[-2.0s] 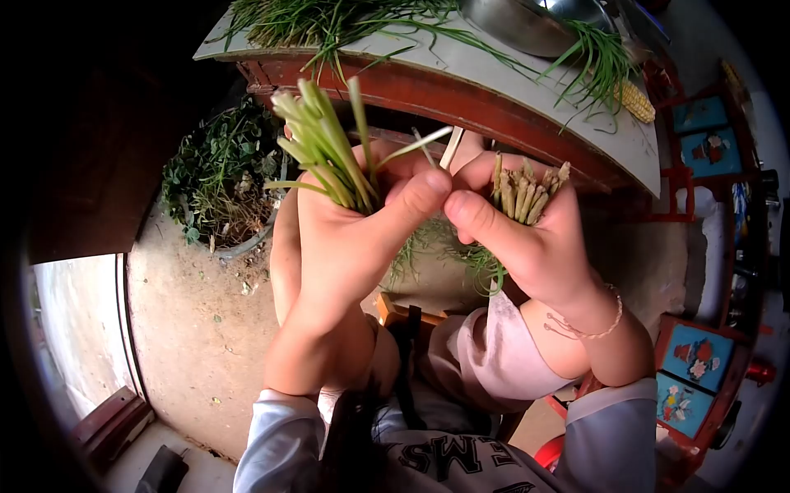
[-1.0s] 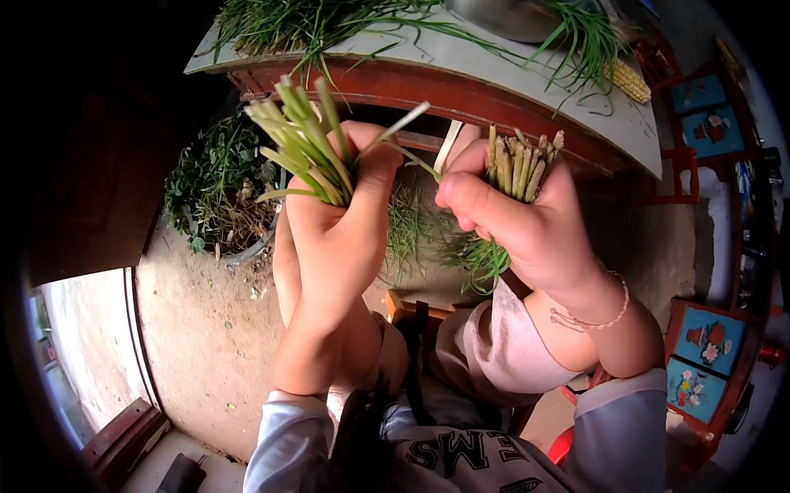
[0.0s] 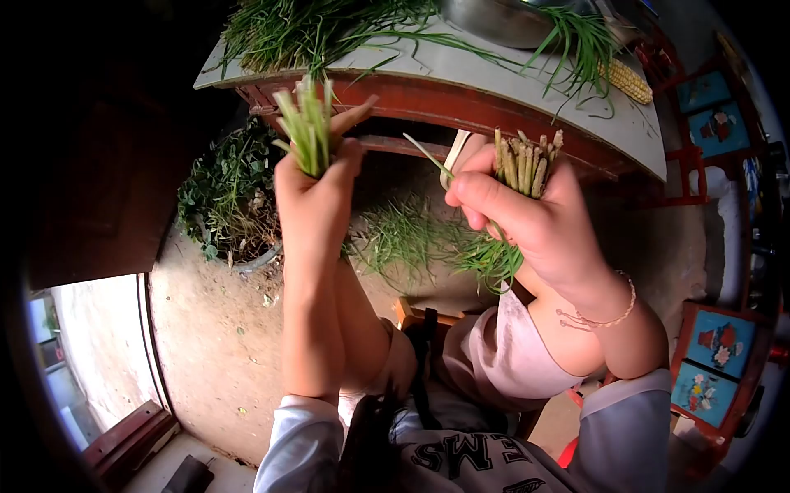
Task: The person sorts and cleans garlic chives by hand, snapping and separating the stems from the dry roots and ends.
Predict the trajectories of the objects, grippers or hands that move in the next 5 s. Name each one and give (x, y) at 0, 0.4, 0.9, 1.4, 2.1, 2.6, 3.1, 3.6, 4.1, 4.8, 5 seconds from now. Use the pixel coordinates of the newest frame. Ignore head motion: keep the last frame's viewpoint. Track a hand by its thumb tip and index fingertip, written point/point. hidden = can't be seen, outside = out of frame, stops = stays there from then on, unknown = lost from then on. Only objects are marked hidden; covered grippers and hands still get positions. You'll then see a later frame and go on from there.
bunch of peeled garlic chives with pale stems: (311, 148) (351, 170) (312, 196) (276, 205) (264, 187) (330, 175) (417, 174) (381, 144) (332, 138) (311, 149) (323, 145)
bunch of garlic chives with dry brown ends: (521, 182) (509, 188) (484, 201) (506, 202) (468, 197) (475, 179) (482, 131) (396, 111) (353, 117) (342, 133) (358, 129)
black smartphone: hidden hidden hidden hidden hidden (621, 6) (621, 6) (621, 6) (621, 6) outside outside
left hand: (355, 148)/(364, 123) (407, 175)/(427, 145) (262, 139)/(279, 125) (188, 164)/(183, 155) (204, 151)/(209, 183) (367, 145)/(397, 142) (447, 181)/(436, 158) (410, 155)/(413, 136) (370, 135)/(375, 123) (344, 136)/(339, 127) (348, 136)/(346, 126)
right hand: (462, 183)/(467, 200) (454, 178)/(439, 190) (438, 213)/(441, 219) (472, 210)/(478, 217) (432, 159)/(429, 196) (505, 88)/(423, 91) (458, 94)/(423, 70) (609, 155)/(584, 127) (676, 40)/(683, 42) (630, 16)/outside unknown

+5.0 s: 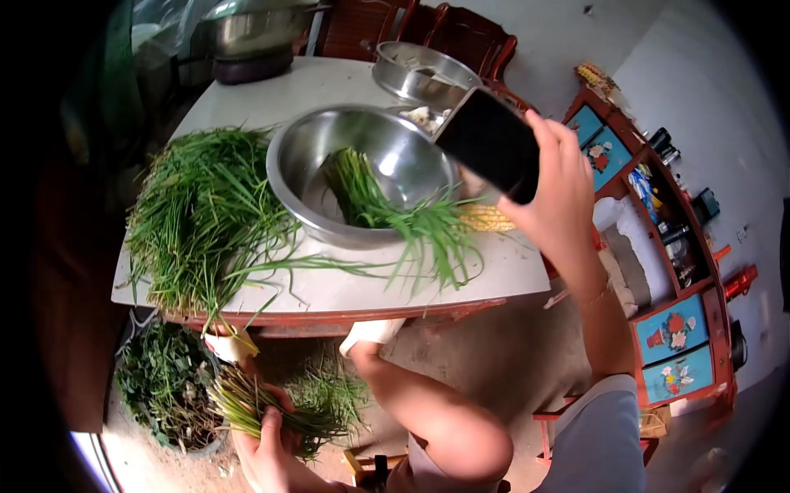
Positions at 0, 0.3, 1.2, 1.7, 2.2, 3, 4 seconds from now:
bunch of peeled garlic chives with pale stems: (249, 417) (251, 403) (237, 406) (237, 428) (249, 461) outside outside
bunch of garlic chives with dry brown ends: (269, 398) (264, 386) (257, 392) (257, 414) (271, 440) outside outside
black smartphone: (491, 144) (516, 174) (496, 140) (480, 143) (485, 147) (521, 380) (480, 141)
left hand: (265, 409)/(259, 393) (267, 402)/(261, 389) (261, 403)/(261, 392) (264, 423)/(257, 408) (280, 452)/(270, 430) outside outside
right hand: (513, 193)/(534, 118) (554, 228)/(582, 148) (491, 155)/(505, 142) (473, 155)/(496, 149) (467, 156)/(485, 151) outside (465, 148)/(485, 145)

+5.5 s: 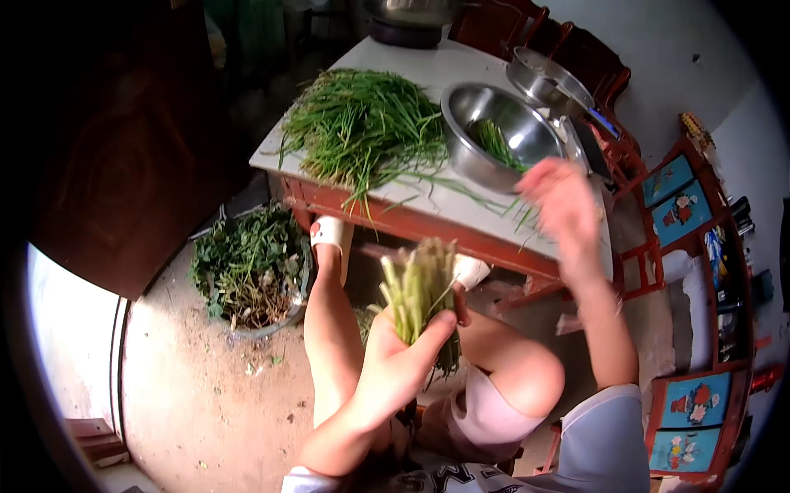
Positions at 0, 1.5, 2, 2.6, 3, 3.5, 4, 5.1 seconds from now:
bunch of peeled garlic chives with pale stems: (407, 308) (416, 296) (350, 301) (396, 311) (409, 314) (402, 316) (372, 311) (396, 321)
bunch of garlic chives with dry brown ends: (436, 283) (503, 298) (516, 287) (499, 304) (507, 299) (525, 282) (503, 284) (516, 292)
left hand: (450, 317)/(459, 295) (475, 302)/(468, 300) (409, 294)/(401, 282) (453, 316)/(448, 309) (453, 318)/(452, 313) (442, 323)/(443, 311) (413, 316)/(418, 310) (438, 320)/(442, 330)
right hand: (549, 205)/(543, 171) (487, 302)/(460, 307) (494, 287)/(481, 283) (460, 324)/(457, 323) (470, 310)/(468, 304) (494, 285)/(490, 284) (469, 291)/(467, 274) (483, 287)/(477, 288)

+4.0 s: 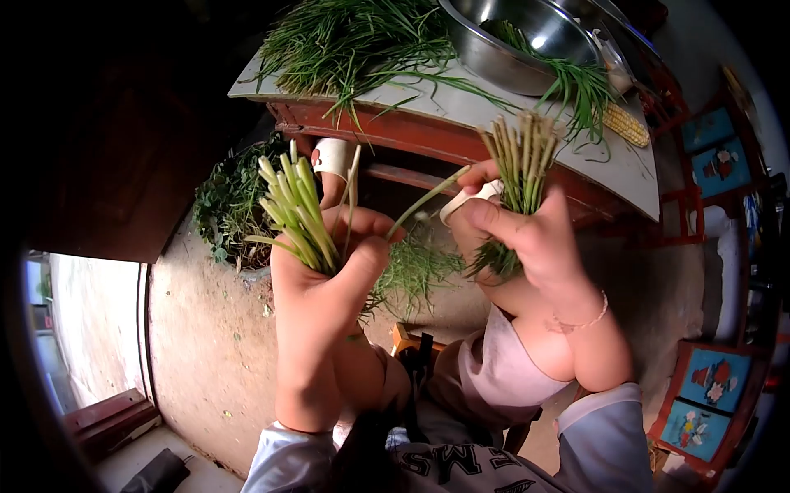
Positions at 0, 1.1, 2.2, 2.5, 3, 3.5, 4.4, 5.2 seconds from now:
bunch of peeled garlic chives with pale stems: (311, 238) (340, 252) (381, 261) (377, 265) (404, 275) (381, 263) (388, 260) (413, 263)
bunch of garlic chives with dry brown ends: (521, 197) (540, 208) (550, 225) (551, 231) (565, 230) (566, 218) (515, 207) (517, 197)
left hand: (375, 243)/(384, 234) (407, 251)/(413, 266) (454, 252)/(462, 238) (448, 257)/(456, 219) (464, 274)/(465, 237) (444, 259)/(460, 223) (453, 250)/(459, 209) (479, 265)/(478, 280)
right hand: (466, 206)/(465, 181) (484, 197)/(475, 200) (469, 233)/(457, 214) (471, 244)/(459, 223) (487, 219)/(480, 213) (505, 198)/(482, 200) (450, 230)/(433, 234) (445, 210)/(432, 207)

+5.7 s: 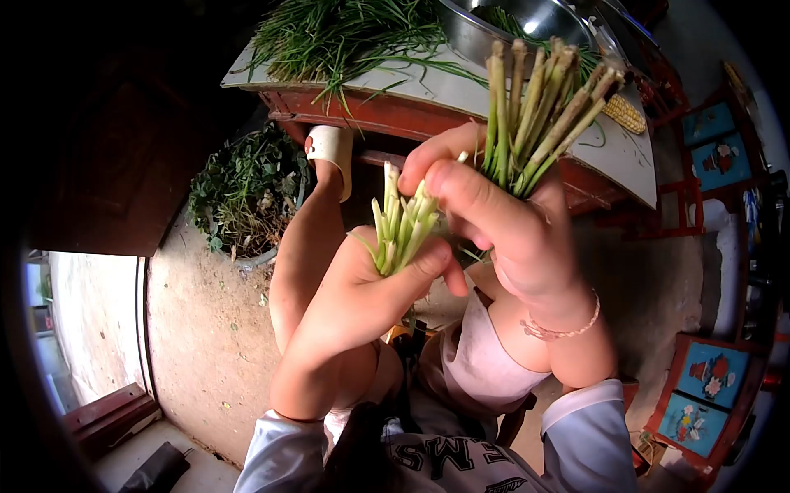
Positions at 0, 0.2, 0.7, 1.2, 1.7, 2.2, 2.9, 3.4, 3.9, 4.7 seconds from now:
bunch of peeled garlic chives with pale stems: (397, 243) (391, 240) (372, 237) (282, 220) (225, 209) (323, 199) (253, 239) (300, 251) (172, 235) (307, 169)
bunch of garlic chives with dry brown ends: (516, 166) (539, 150) (527, 154) (493, 189) (464, 206) (463, 205) (553, 376) (661, 389) (549, 191) (438, 171)
left hand: (450, 253)/(467, 257) (442, 255)/(450, 264) (422, 242)/(449, 264) (224, 169)/(231, 159) (258, 170)/(284, 175) (400, 186)/(389, 196) (207, 182)/(218, 176) (252, 196)/(271, 195) (180, 186)/(204, 182) (366, 164)/(368, 163)
right hand: (441, 172)/(419, 179) (475, 142)/(448, 155) (486, 134)/(466, 132) (467, 185)/(450, 161) (459, 179)/(412, 204) (439, 201)/(417, 204) (619, 479)/(576, 467) (676, 435)/(618, 457) (559, 112)/(544, 144) (387, 197)/(399, 195)

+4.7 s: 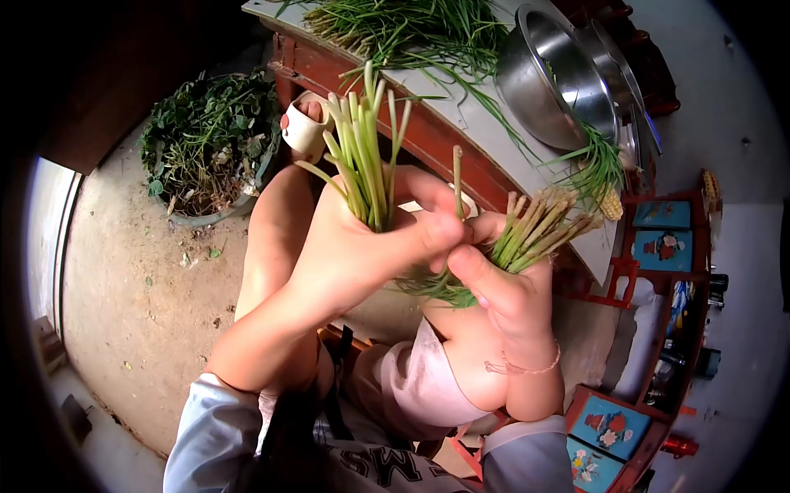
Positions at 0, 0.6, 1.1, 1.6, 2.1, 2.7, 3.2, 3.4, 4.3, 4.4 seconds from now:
bunch of peeled garlic chives with pale stems: (368, 185) (402, 211) (292, 119) (368, 202) (378, 231) (297, 147) (398, 184) (417, 206) (337, 192) (348, 200)
bunch of garlic chives with dry brown ends: (512, 250) (524, 256) (530, 268) (526, 275) (529, 274) (530, 276) (534, 270) (527, 267) (565, 271) (562, 276)
left hand: (461, 222)/(450, 214) (411, 217)/(416, 190) (342, 116)/(340, 118) (463, 225)/(449, 226) (448, 232)/(454, 233) (350, 131)/(358, 143) (461, 206)/(478, 194) (478, 223)/(500, 223) (296, 101)/(314, 111) (341, 126)/(368, 130)
right hand: (447, 254)/(454, 252) (473, 244)/(468, 255) (489, 257)/(483, 273) (476, 255)/(475, 255) (474, 262)/(471, 265) (489, 260)/(479, 269) (498, 245)/(479, 253) (482, 248)/(472, 221) (574, 230)/(550, 225) (561, 250)/(532, 228)

